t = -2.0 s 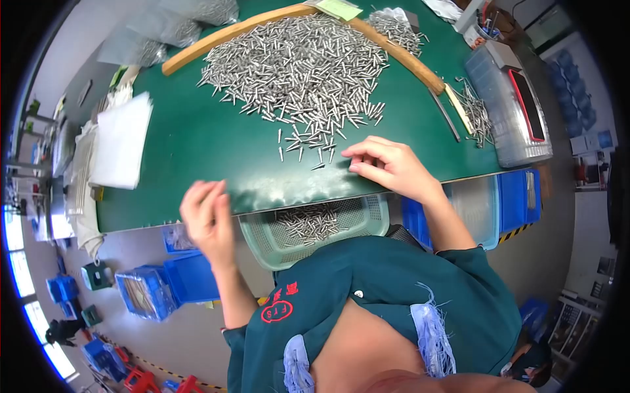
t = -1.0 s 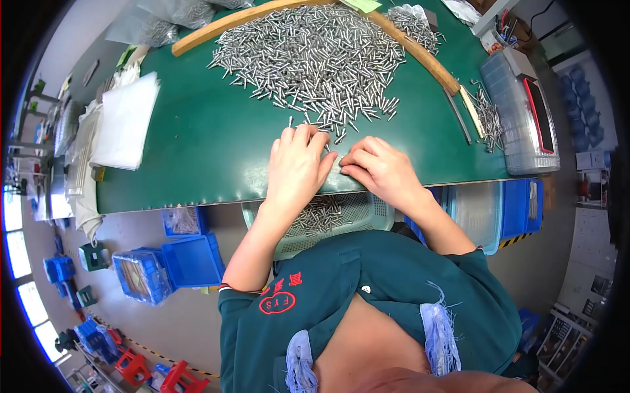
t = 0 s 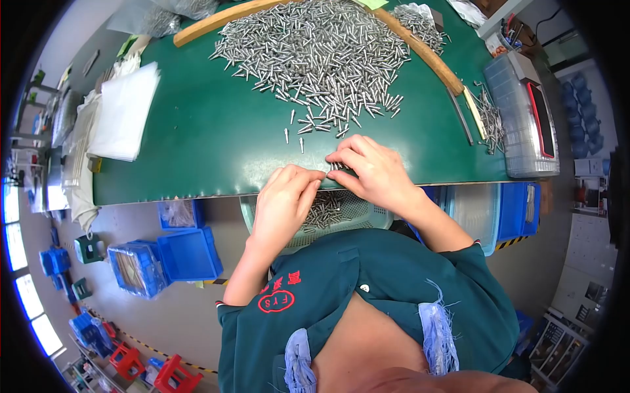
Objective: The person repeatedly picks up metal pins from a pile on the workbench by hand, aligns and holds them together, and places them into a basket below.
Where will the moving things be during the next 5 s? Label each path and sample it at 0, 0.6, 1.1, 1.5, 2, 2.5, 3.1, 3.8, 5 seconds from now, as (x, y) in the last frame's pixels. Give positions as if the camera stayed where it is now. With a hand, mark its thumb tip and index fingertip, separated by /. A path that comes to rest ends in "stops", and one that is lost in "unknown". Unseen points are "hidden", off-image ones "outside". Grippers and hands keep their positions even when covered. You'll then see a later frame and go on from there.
bunch of metal pins: (336, 167) (339, 200) (332, 185) (332, 182) (333, 174) (325, 213) hidden hidden hidden
bunch of metal pins: hidden hidden hidden hidden hidden hidden hidden (332, 156) (333, 172)
left hand: (315, 183)/(319, 175) (327, 197)/(345, 196) (335, 186)/(344, 183) (334, 183)/(342, 182) (326, 189)/(328, 162) (282, 158)/(279, 144) (308, 136)/(303, 130) (304, 135)/(302, 123) (318, 182)/(316, 174)
right hand: (334, 178)/(335, 160) (341, 209)/(339, 196) (343, 188)/(332, 173) (344, 173)/(334, 161) (343, 165)/(334, 166) (330, 196)/(318, 190) (337, 164)/(332, 154) (337, 165)/(331, 153) (334, 184)/(335, 166)

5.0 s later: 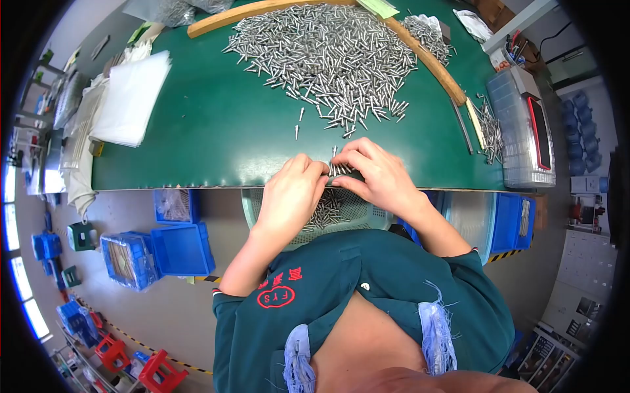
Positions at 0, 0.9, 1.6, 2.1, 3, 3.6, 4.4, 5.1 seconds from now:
bunch of metal pins: (339, 170) (340, 191) (341, 187) (340, 188) (344, 200) hidden hidden hidden
bunch of metal pins: hidden hidden hidden hidden hidden (344, 151) (331, 158) (340, 167)
left hand: (323, 179)/(322, 171) (340, 195)/(353, 196) (339, 190)/(354, 190) (337, 195)/(340, 183) (289, 163)/(288, 141) (317, 149)/(322, 143) (322, 163)/(316, 158) (325, 162)/(321, 155)
right hand: (339, 182)/(341, 164) (350, 196)/(340, 184) (349, 193)/(344, 181) (340, 195)/(339, 183) (347, 195)/(338, 194) (347, 162)/(344, 150) (341, 166)/(346, 158) (342, 174)/(344, 166)

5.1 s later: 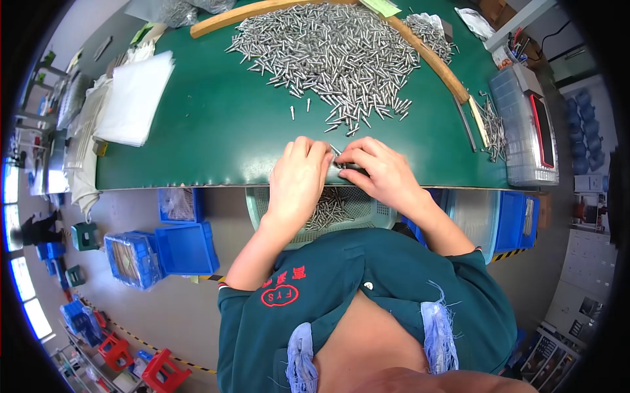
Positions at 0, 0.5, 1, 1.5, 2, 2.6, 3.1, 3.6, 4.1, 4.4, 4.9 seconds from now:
bunch of metal pins: (344, 165) (354, 159) (342, 162) (343, 161) (345, 161) (347, 189) (345, 187) (344, 185) (342, 185) (354, 177) (354, 173)
left hand: (329, 160)/(324, 153) (337, 142)/(337, 132) (322, 163)/(323, 157) (327, 173)/(325, 162) (346, 203)/(354, 206) (346, 194)/(360, 194) (342, 192)/(357, 192) (340, 188)/(354, 191) (341, 192)/(349, 185) (347, 196)/(357, 187) (339, 187)/(344, 173)
right hand: (346, 172)/(348, 164) (351, 167)/(353, 159) (347, 170)/(349, 158) (346, 176)/(344, 152) (341, 171)/(342, 156) (353, 197)/(345, 181) (351, 193)/(340, 181) (351, 190)/(342, 178) (346, 188)/(341, 177) (356, 165)/(350, 167) (359, 161)/(351, 165)

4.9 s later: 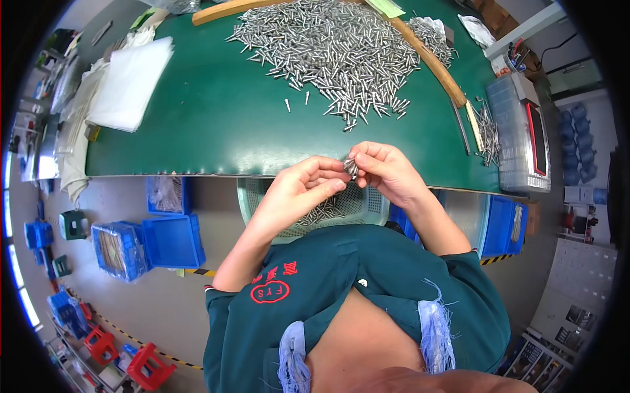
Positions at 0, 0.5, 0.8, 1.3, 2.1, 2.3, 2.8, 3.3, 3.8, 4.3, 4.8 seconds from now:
bunch of metal pins: (350, 168) (334, 176) (333, 175) (327, 182) hidden hidden hidden hidden hidden hidden hidden
left hand: (336, 181)/(340, 167) (335, 180)/(343, 180) (336, 178)/(344, 181) (335, 188)/(340, 189) (333, 139)/(334, 129) (339, 127)/(344, 117) (340, 137)/(346, 127) (343, 151)/(340, 143) (343, 150)/(340, 145) (345, 151)/(341, 143) (339, 146)/(344, 133)
right hand: (357, 156)/(348, 159) (347, 164)/(332, 161) (352, 154)/(333, 149) (339, 182)/(332, 174) (354, 144)/(360, 137) (357, 145)/(363, 141) (365, 136)/(361, 128) (357, 149)/(353, 134) (358, 147)/(354, 133) (360, 145)/(356, 133) (423, 190)/(423, 183)

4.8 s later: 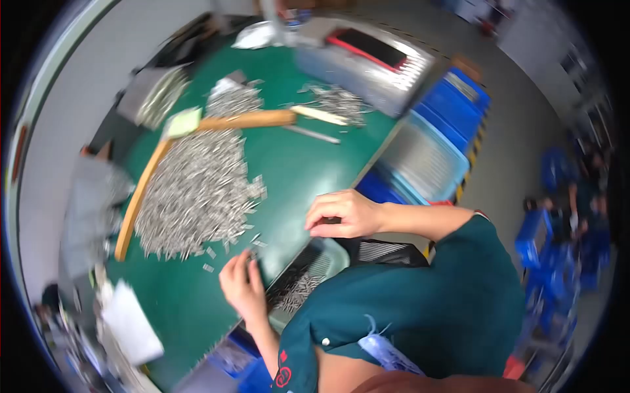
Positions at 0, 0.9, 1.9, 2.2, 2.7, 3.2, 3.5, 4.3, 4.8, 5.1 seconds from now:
left hand: (252, 261)/(245, 253) (241, 264)/(234, 254) (238, 265)/(232, 254) (236, 265)/(230, 255) (216, 281)/(181, 286) (218, 281)/(182, 286) (206, 313)/(174, 322) (230, 335)/(229, 312) (235, 297)/(222, 289) (255, 260)/(245, 255)
right hand: (316, 234)/(313, 227) (414, 241)/(398, 248) (412, 243)/(399, 248) (410, 239)/(397, 245) (457, 165)/(447, 183) (451, 164)/(445, 185) (439, 161)/(433, 180) (327, 246)/(317, 242) (268, 247)/(256, 247) (269, 241)/(257, 237)

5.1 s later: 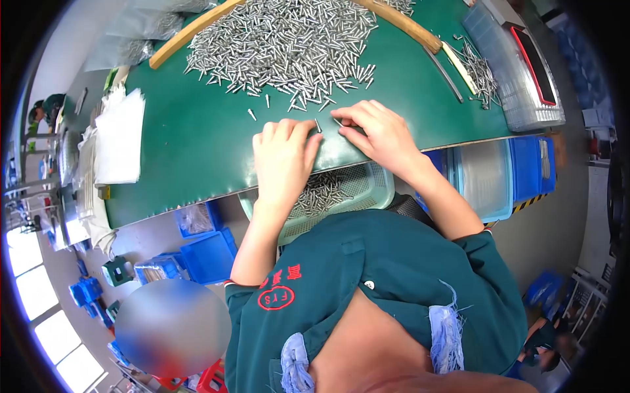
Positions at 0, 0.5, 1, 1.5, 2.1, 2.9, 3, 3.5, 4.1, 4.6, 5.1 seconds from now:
bunch of metal pins: (327, 124) (330, 138) (326, 129) (329, 131) (332, 134) (329, 139) (330, 139) (329, 142) (327, 143) (328, 143) (335, 139)
left hand: (316, 138)/(311, 126) (323, 149)/(322, 139) (288, 141)/(288, 128) (294, 120)/(289, 108) (315, 140)/(309, 128) (316, 149)/(314, 135) (311, 147)/(310, 138) (308, 159)/(310, 150) (317, 158)/(310, 149) (314, 167)/(314, 154) (315, 162)/(318, 147)
right hand: (346, 131)/(338, 117) (339, 143)/(331, 127) (333, 143)/(333, 136) (331, 146)/(330, 136) (329, 145)/(330, 129) (333, 145)/(335, 134) (334, 148)/(335, 135) (329, 155)/(328, 135) (338, 154)/(328, 128) (346, 155)/(339, 142) (353, 146)/(349, 132)

